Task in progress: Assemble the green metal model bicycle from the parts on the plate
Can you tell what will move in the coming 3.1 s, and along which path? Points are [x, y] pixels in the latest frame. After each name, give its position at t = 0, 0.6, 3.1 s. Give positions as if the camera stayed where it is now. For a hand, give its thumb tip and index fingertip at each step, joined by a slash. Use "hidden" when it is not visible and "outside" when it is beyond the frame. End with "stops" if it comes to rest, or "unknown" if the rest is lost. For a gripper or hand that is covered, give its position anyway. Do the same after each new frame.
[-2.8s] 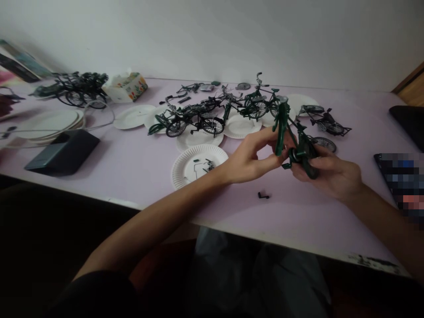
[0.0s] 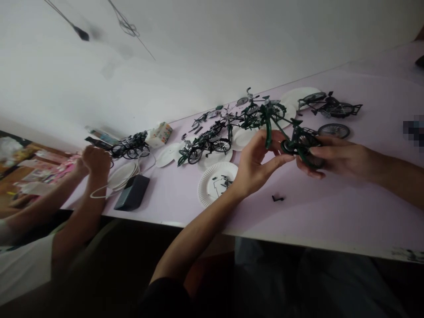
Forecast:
green model bicycle frame with rear wheel: [291, 140] [292, 147] [303, 129]
left hand: [299, 163]/[284, 144] [305, 170]/[285, 154] unknown
right hand: [307, 150]/[302, 162] [311, 157]/[303, 174] [297, 146]/[304, 144]

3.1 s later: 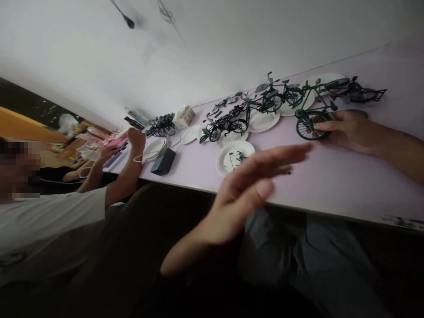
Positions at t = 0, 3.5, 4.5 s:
green model bicycle frame with rear wheel: [316, 110] [312, 114] [298, 109]
right hand: [308, 126]/[315, 126] [306, 134]/[315, 132] [295, 128]/[306, 126]

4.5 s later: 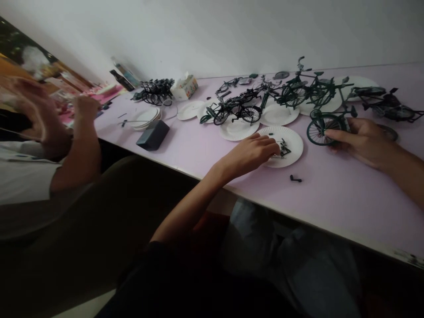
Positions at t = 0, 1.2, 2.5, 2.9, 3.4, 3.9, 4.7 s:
green model bicycle frame with rear wheel: [329, 113] [326, 122] stops
left hand: [273, 152]/[275, 157] [269, 147]/[274, 144] [283, 161]/[279, 163] [285, 160]/[281, 163] [274, 153]/[279, 156] [265, 147]/[271, 145] [272, 142]/[275, 144]
right hand: [321, 135]/[330, 135] [318, 145]/[326, 146] [318, 146]/[325, 147] [318, 147]/[322, 146] [318, 146]/[322, 145] [318, 147]/[321, 146] [316, 145]/[319, 148]

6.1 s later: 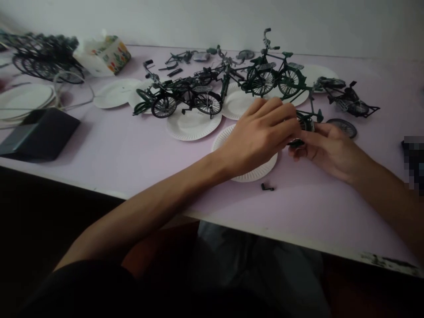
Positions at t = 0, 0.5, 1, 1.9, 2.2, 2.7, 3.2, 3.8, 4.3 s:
left hand: [296, 128]/[291, 138] [294, 132]/[292, 139] [296, 136]/[292, 142] [294, 136]/[290, 143] [293, 135]/[289, 144] [289, 140]/[291, 148] [292, 139]/[297, 141] [289, 140]/[303, 140] [287, 139]/[307, 135]
right hand: [297, 131]/[296, 136] [299, 127]/[295, 134] [298, 127]/[297, 137] [294, 129]/[297, 136] [293, 130]/[299, 137] [289, 130]/[299, 141] [287, 136]/[293, 144] [288, 135]/[289, 145] [285, 138]/[284, 142]

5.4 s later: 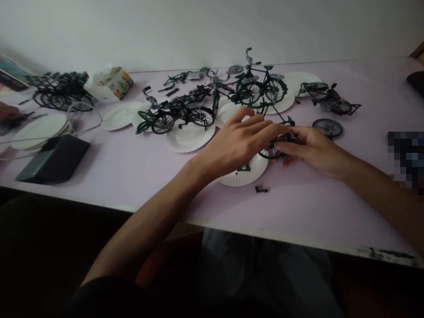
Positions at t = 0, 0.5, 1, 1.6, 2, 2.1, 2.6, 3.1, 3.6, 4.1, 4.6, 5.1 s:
green model bicycle frame with rear wheel: [275, 122] [282, 115] [289, 113] [285, 115] [287, 114] [286, 117] [282, 123] stops
left hand: [266, 138]/[286, 134] [247, 130]/[250, 133] [229, 152]/[231, 153] [232, 138]/[240, 141] [274, 124]/[276, 128] [280, 127]/[282, 130] [280, 137]/[281, 138] [280, 141]/[281, 141] [279, 141]/[280, 142] [279, 142]/[280, 144] [277, 138]/[282, 134] [268, 137]/[279, 130]
right hand: [270, 146]/[267, 140] [275, 140]/[277, 137] [278, 140]/[279, 134] [288, 120]/[281, 124] [290, 119]/[282, 124] [289, 121]/[282, 124] [283, 132]/[274, 128] [281, 134]/[278, 132] [281, 133]/[274, 128] stops

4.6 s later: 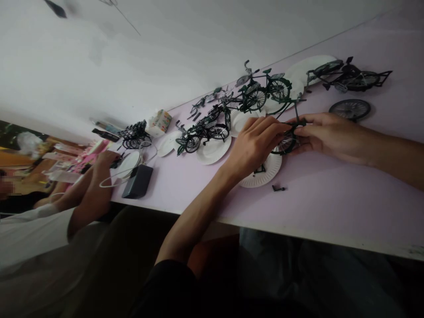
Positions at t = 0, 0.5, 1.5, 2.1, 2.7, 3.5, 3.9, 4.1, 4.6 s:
green model bicycle frame with rear wheel: [288, 122] [288, 122] [291, 115] [293, 116] [288, 108] [293, 105] [289, 107] [291, 107] [290, 112]
left hand: [284, 135]/[289, 131] [276, 136]/[285, 128] [277, 130]/[269, 117] [288, 140]/[277, 123] [279, 132]/[270, 115] [265, 129]/[264, 113] [240, 148]/[243, 149] [240, 161]/[241, 162] [253, 174]/[254, 179]
right hand: [292, 132]/[284, 128] [289, 132]/[282, 127] [287, 141]/[281, 121] [290, 126]/[282, 122] [286, 132]/[284, 131] [287, 134]/[289, 131] [287, 134]/[291, 131] [288, 132]/[292, 129] [289, 134]/[289, 131]

